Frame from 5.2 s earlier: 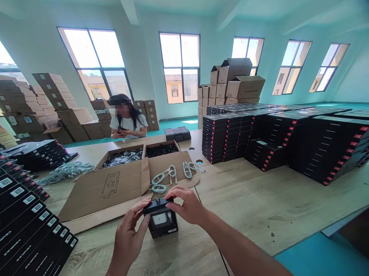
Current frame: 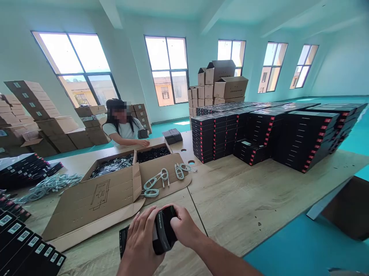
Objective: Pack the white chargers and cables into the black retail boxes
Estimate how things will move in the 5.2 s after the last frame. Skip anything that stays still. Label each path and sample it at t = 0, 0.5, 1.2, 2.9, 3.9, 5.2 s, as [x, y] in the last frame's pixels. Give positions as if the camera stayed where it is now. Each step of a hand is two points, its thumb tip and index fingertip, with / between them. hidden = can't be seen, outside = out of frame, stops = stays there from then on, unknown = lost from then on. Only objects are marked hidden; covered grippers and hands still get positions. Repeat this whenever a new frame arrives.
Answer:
black retail box: [151, 234] [137, 232] [103, 252] stops
coiled white cable: [179, 172] [179, 172] [179, 172] [145, 218] hidden hidden
left hand: [155, 239]/[160, 210] [150, 228]/[148, 203] [166, 244]/[167, 226] [144, 213]/[149, 211] unknown
right hand: [171, 222]/[160, 212] [156, 219]/[162, 213] [171, 215]/[168, 213] [151, 238]/[150, 233] [170, 219]/[171, 223] [171, 220]/[166, 223]

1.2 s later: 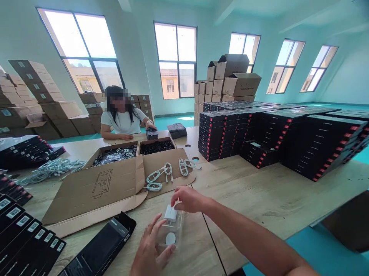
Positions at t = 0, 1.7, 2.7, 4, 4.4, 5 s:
clear plastic tray with white charger: [170, 226] hidden [177, 231] [176, 229] [177, 228] [176, 231]
coiled white cable: [183, 167] [151, 215] hidden hidden [172, 229] [165, 228]
left hand: [168, 241]/[169, 222] [148, 208]/[152, 206] unknown
right hand: [175, 212]/[172, 209] [155, 235]/[154, 231] [175, 217]/[176, 221] [180, 220]/[173, 222] [173, 211]/[173, 215] [164, 227]/[167, 229]

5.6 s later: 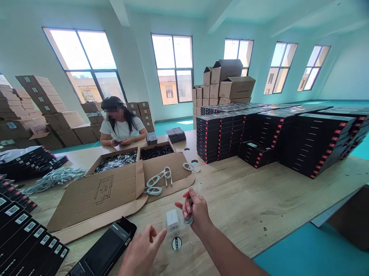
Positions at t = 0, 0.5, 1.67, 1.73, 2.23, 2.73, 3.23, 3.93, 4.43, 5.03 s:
clear plastic tray with white charger: [175, 230] [168, 211] [161, 222] [159, 223] [161, 218] [164, 222] [165, 218] [161, 222] [167, 216] [164, 218]
coiled white cable: [189, 212] [178, 218] [172, 232] [169, 233] [173, 225] [174, 233] [174, 227] [169, 232] [173, 227] [172, 230]
left hand: [167, 231]/[159, 242] [169, 221]/[166, 215] [165, 231]/[163, 228] [167, 233]/[164, 228] unknown
right hand: [190, 186]/[185, 197] [185, 198]/[177, 197] [169, 218]/[168, 206] [169, 219]/[167, 209] [181, 215]/[171, 210] [178, 221]/[175, 218] [179, 221]/[177, 216] [175, 227]/[176, 216] [177, 219]/[175, 223] [179, 221]/[176, 210]

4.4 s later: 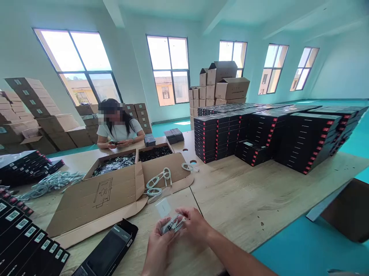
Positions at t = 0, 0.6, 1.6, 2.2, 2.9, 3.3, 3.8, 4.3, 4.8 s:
clear plastic tray with white charger: [166, 215] [164, 218] [162, 222] [161, 227] [156, 227] [155, 227] [155, 232] [160, 233] [159, 229]
coiled white cable: [173, 225] [172, 229] [174, 233] [170, 242] [166, 242] [165, 241] [163, 251] [168, 253] [168, 242]
left hand: [177, 228]/[170, 219] [169, 225]/[167, 213] [171, 229]/[160, 217] [167, 232]/[157, 215] [159, 225]/[152, 213] [158, 229]/[150, 211] [157, 233]/[151, 211] [163, 238]/[158, 215] [165, 230]/[156, 213]
right hand: [176, 218]/[175, 222] [179, 220]/[175, 209] [186, 208]/[182, 214] [170, 220]/[175, 222] [163, 216]/[159, 219] [164, 212]/[161, 207] [165, 223]/[161, 221] [171, 233]/[165, 216] [171, 221]/[165, 212]

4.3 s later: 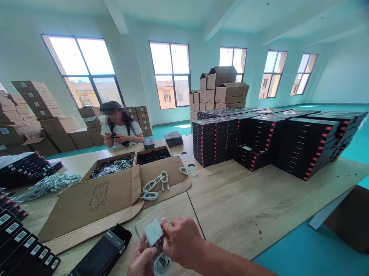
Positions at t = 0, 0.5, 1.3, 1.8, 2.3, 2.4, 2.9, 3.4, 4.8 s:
coiled white cable: [162, 261] [163, 250] [163, 247] [161, 247] [159, 255] [159, 254] [157, 260] [161, 254] [160, 260]
left hand: [157, 246]/[154, 220] [159, 237]/[152, 218] [157, 245]/[151, 229] [157, 238]/[154, 222] [157, 242]/[153, 223] [158, 243]/[153, 223] [154, 248]/[151, 228] [161, 242]/[156, 223] [156, 249]/[153, 222]
right hand: [166, 240]/[161, 222] [167, 228]/[161, 218] [178, 218]/[181, 218] [163, 219]/[162, 220] [156, 222]/[155, 213] [156, 221]/[156, 214] [158, 225]/[152, 225] [162, 223]/[158, 225] [171, 233]/[159, 221]

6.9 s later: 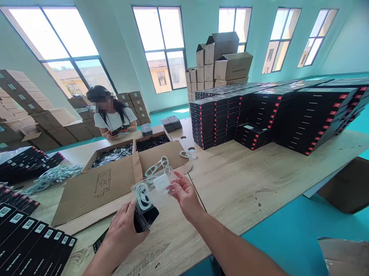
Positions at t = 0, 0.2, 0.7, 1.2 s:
black retail box: [130, 226] [121, 225] [154, 211] [154, 213]
clear plastic tray with white charger: [155, 189] [157, 192] [160, 195] [152, 209]
coiled white cable: [143, 196] [147, 204] [150, 210] hidden
left hand: [141, 224]/[137, 198] [141, 221]/[133, 193] [158, 218]/[145, 190] [151, 217]/[123, 205]
right hand: [174, 183]/[175, 173] [173, 186]/[171, 175] [167, 194]/[163, 182] [155, 189]/[147, 187]

